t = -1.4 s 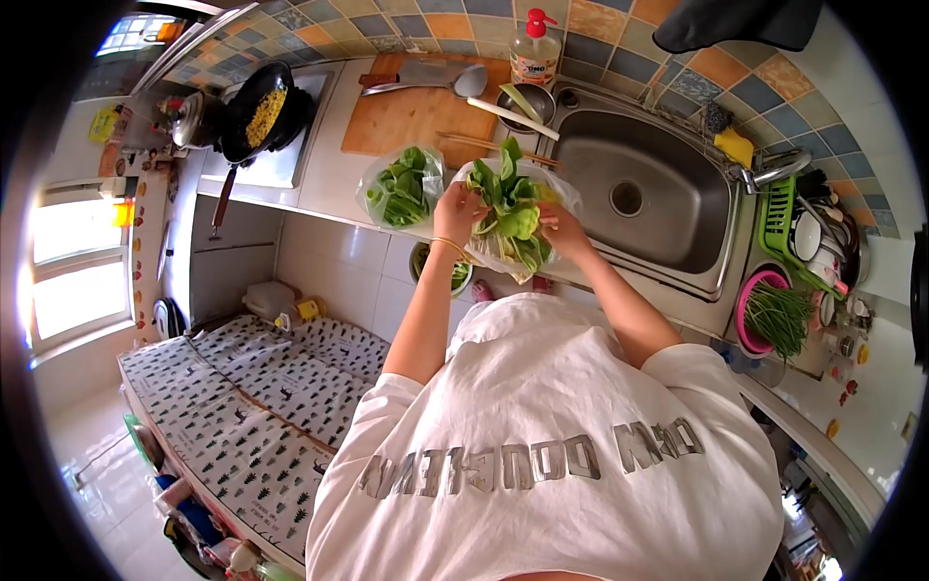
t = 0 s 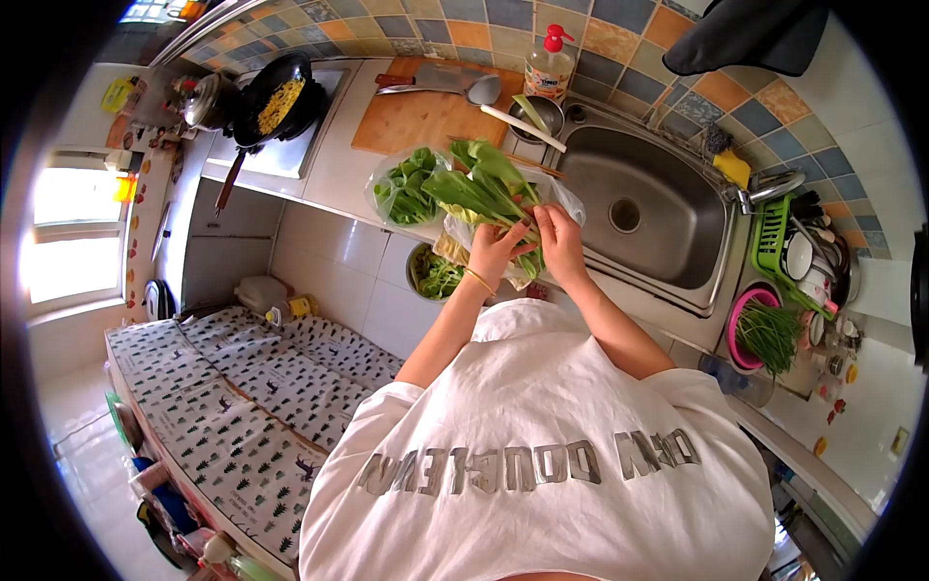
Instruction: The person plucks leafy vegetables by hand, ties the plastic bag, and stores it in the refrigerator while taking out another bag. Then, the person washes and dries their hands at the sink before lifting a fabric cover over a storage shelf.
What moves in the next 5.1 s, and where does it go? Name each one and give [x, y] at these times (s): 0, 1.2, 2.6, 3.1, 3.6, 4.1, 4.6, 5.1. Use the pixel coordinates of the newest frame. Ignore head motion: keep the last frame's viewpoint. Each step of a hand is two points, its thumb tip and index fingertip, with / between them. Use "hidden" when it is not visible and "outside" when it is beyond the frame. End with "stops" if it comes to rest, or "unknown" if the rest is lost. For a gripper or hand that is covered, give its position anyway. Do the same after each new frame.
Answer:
bunch of leafy bok choy: [482, 189] [494, 176] [465, 205] [474, 185] [479, 181] [470, 178] [489, 189] [483, 173]
left hand: [523, 223]/[520, 202] [520, 214]/[521, 193] [486, 239]/[490, 217] [510, 230]/[503, 220] [511, 230]/[499, 227] [488, 239]/[500, 226] [493, 256]/[509, 217] [496, 230]/[495, 227]
right hand: [537, 210]/[532, 212] [553, 199]/[547, 214] [506, 237]/[508, 234] [520, 232]/[524, 231] [520, 234]/[522, 232] [528, 223]/[527, 226] [507, 246]/[504, 243] [505, 225]/[508, 227]

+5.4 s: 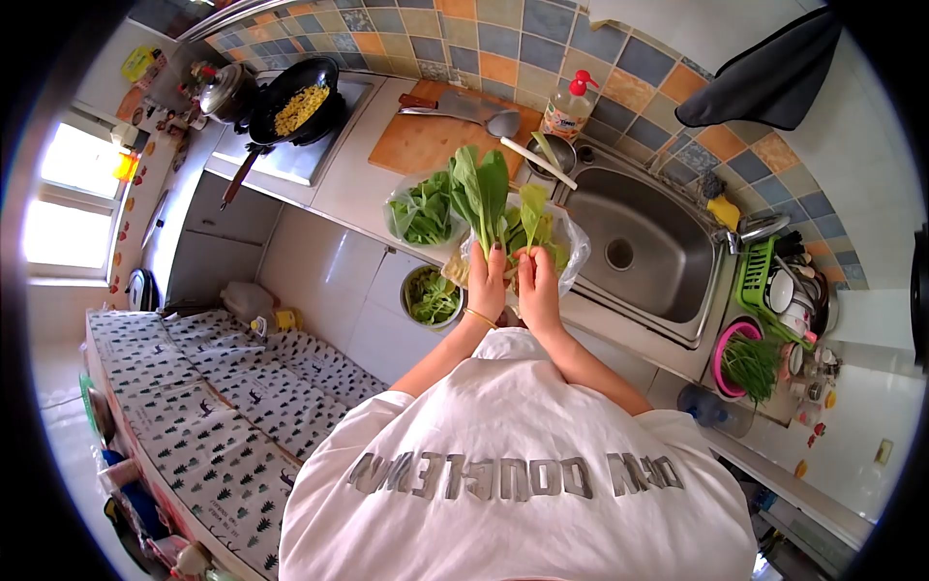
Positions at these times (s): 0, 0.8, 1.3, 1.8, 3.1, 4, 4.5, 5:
bunch of leafy bok choy: [480, 196] [466, 207] [488, 194] [509, 206] [505, 204] [477, 207] [503, 195] [505, 200]
left hand: [496, 247]/[499, 247] [498, 248]/[496, 251] [495, 243]/[503, 232] [510, 268]/[514, 247] [511, 277]/[516, 254] [477, 253]/[494, 247] [499, 255]/[499, 243] [510, 255]/[501, 242]
right hand: [523, 257]/[519, 258] [516, 284]/[514, 285] [526, 271]/[528, 271] [512, 256]/[515, 250] [540, 266]/[546, 265] [537, 267]/[547, 260] [505, 248]/[512, 244] [518, 242]/[521, 248]

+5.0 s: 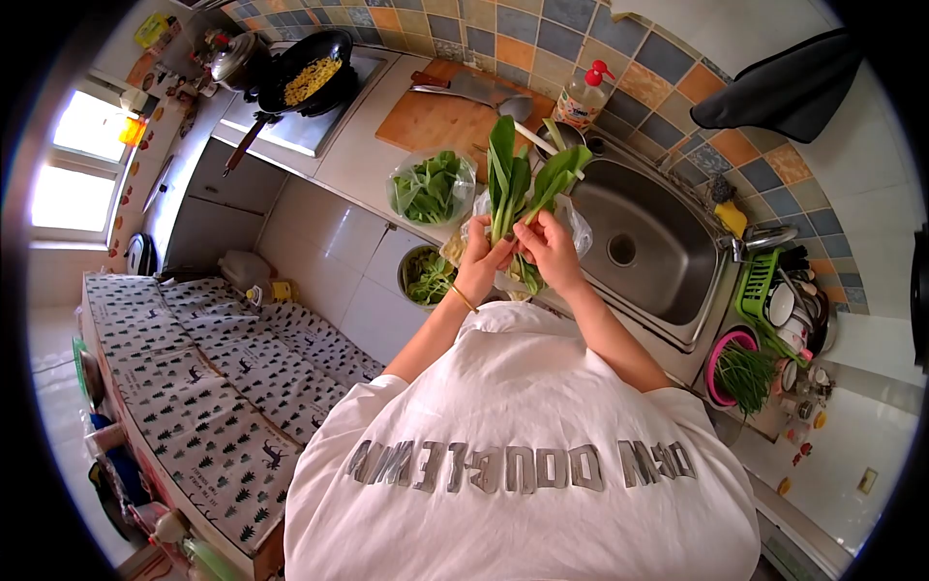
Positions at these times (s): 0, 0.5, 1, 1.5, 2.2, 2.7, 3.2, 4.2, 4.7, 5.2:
bunch of leafy bok choy: [508, 182] [523, 184] [520, 182] [530, 180] [540, 191] [537, 191] [516, 195] [549, 193] [543, 195] [533, 196]
left hand: [508, 237]/[500, 224] [511, 244]/[516, 224] [503, 234]/[515, 213] [512, 242]/[505, 217] [519, 246]/[511, 221] [519, 247]/[519, 222] [516, 236]/[509, 221] [520, 235]/[519, 213] [522, 238]/[530, 234] [519, 233]/[516, 226]
right hand: [517, 225]/[520, 232] [533, 232]/[532, 235] [537, 235]/[533, 237] [542, 223]/[531, 234] [524, 238]/[525, 238] [544, 235]/[544, 238] [524, 234]/[533, 235] [528, 226]/[531, 216] [533, 232]/[536, 228] [534, 231]/[534, 229]

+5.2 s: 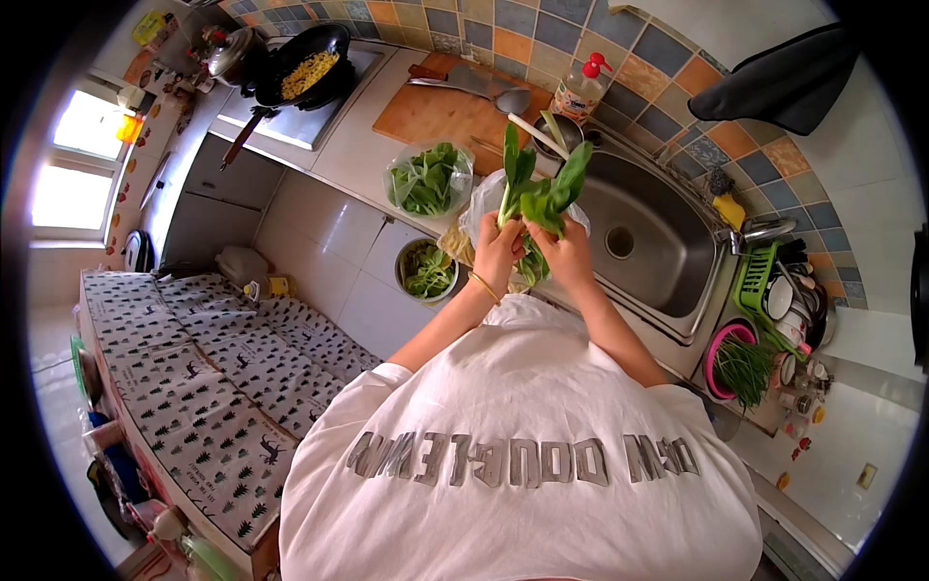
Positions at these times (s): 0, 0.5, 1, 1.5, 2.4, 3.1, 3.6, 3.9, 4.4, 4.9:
bunch of leafy bok choy: [531, 184] [532, 180] [529, 176] [527, 177] [538, 179] [552, 195] [542, 196] [555, 190] [549, 194] [553, 185]
left hand: [517, 222]/[514, 215] [523, 219]/[527, 214] [517, 222]/[522, 218] [508, 214]/[515, 211] [525, 226]/[522, 219] [528, 236]/[541, 241] [530, 230]/[516, 212] [540, 235]/[523, 216] [537, 231]/[524, 211] [539, 228]/[536, 207]
right hand: [532, 220]/[532, 217] [540, 208]/[540, 219] [559, 202]/[559, 226] [557, 211]/[544, 211] [536, 213]/[531, 215] [558, 219]/[558, 226] [576, 206]/[562, 219] [543, 218]/[548, 214] [549, 212]/[553, 217] [555, 209]/[556, 220]

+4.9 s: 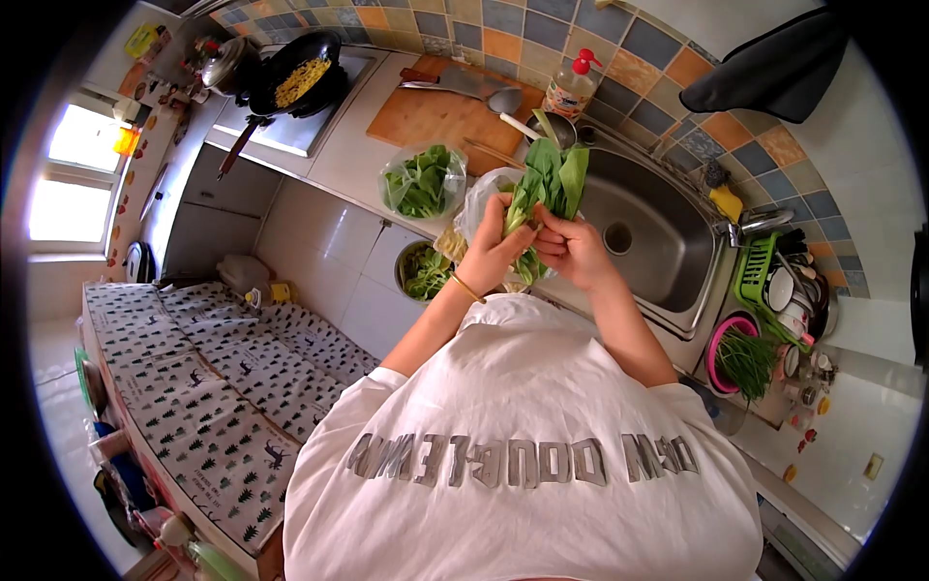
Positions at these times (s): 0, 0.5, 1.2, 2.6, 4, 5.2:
bunch of leafy bok choy: [543, 183] [555, 185] [562, 178] [560, 185] [478, 216] [436, 159]
left hand: [530, 227]/[526, 207] [518, 217]/[519, 210] [530, 222]/[517, 205] [469, 231]/[474, 230] [485, 246]/[470, 215] [398, 192]/[394, 186]
right hand: [546, 208]/[548, 219] [564, 198]/[552, 205] [545, 208]/[548, 209] [547, 225]/[541, 229] [472, 266]/[476, 272] [419, 176]/[419, 178]

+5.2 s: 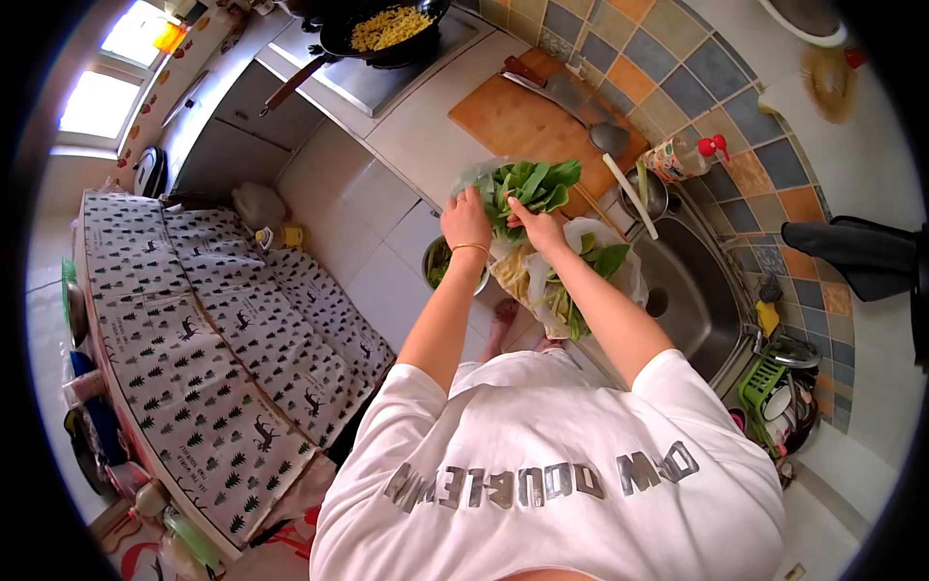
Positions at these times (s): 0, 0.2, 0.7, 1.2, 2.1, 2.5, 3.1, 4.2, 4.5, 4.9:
clear plastic bag of green leaves: [493, 189] [502, 196] [516, 202] [493, 204] [510, 203] stops
white plastic bag with vegetable scraps: [584, 276] [584, 276] [584, 276] [584, 276] [584, 276] [591, 284] [597, 284] [579, 299] [585, 355] [525, 375]
left hand: [477, 206]/[474, 197] [473, 202]/[467, 202] [480, 204]/[477, 172] [447, 221]/[445, 172] [487, 243]/[471, 210] [534, 300]/[519, 267] [528, 270]/[526, 264] [556, 317]/[573, 270] [552, 376]/[574, 320] [478, 407]/[486, 375]
right hand: [510, 202]/[507, 200] [490, 214]/[489, 208] [491, 227]/[503, 224] [541, 215]/[542, 205] [643, 248]/[646, 234] [622, 330]/[638, 330] [638, 330]/[639, 332] [622, 327]/[625, 314] [644, 341]/[606, 326] [568, 350]/[559, 333]

